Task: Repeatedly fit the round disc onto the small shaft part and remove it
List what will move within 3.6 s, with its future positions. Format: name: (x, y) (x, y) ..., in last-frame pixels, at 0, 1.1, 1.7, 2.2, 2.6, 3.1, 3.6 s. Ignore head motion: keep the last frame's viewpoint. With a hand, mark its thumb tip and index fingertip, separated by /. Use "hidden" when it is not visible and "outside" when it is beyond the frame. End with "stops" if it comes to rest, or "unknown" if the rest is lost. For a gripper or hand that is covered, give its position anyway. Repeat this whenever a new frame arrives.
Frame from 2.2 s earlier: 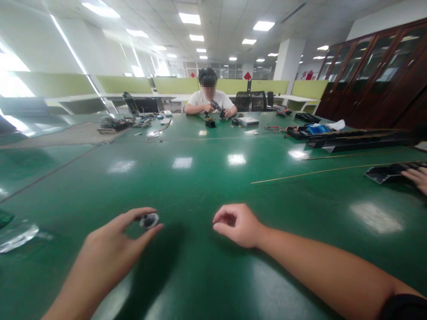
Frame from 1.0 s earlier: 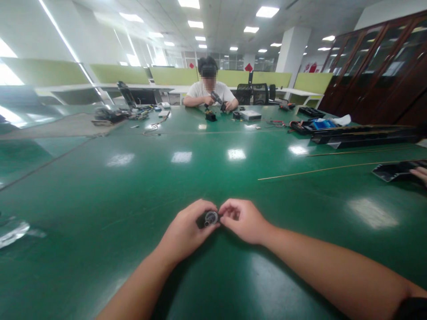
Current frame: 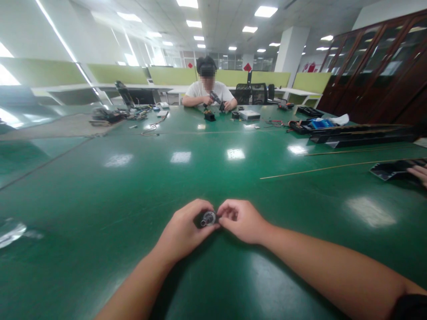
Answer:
left hand: (215, 223)/(214, 215) (212, 219)/(219, 206) (213, 219)/(215, 213) (215, 220)/(218, 213) (214, 219)/(216, 211) (212, 219)/(214, 210) (210, 219)/(212, 210)

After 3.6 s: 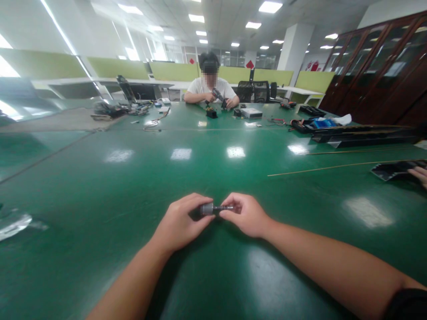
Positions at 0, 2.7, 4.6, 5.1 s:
left hand: (213, 214)/(215, 205) (226, 234)/(233, 229) unknown
right hand: (221, 215)/(222, 211) (221, 204)/(217, 214) (224, 199)/(219, 208) (223, 199)/(218, 208)

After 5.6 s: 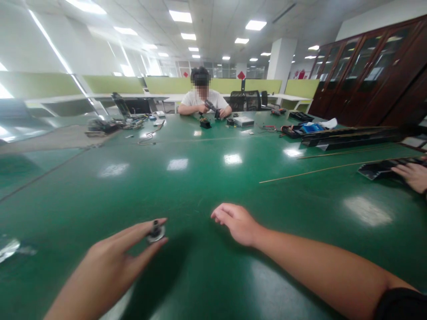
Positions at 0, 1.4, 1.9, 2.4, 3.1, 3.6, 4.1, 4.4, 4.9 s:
small dark metal shaft part with round disc: (156, 232) (204, 215) (203, 214) (208, 219) (210, 220) (210, 223) (210, 222) stops
left hand: (161, 241)/(162, 221) (211, 221)/(206, 212) (209, 220)/(206, 212) (209, 224)/(212, 212) (211, 226)/(211, 218) (210, 228)/(213, 221) (209, 228)/(211, 219) (207, 227)/(210, 219) (206, 226)/(207, 217)
right hand: (216, 212)/(213, 219) (216, 228)/(209, 215) (216, 230)/(210, 214) (217, 228)/(213, 211) stops

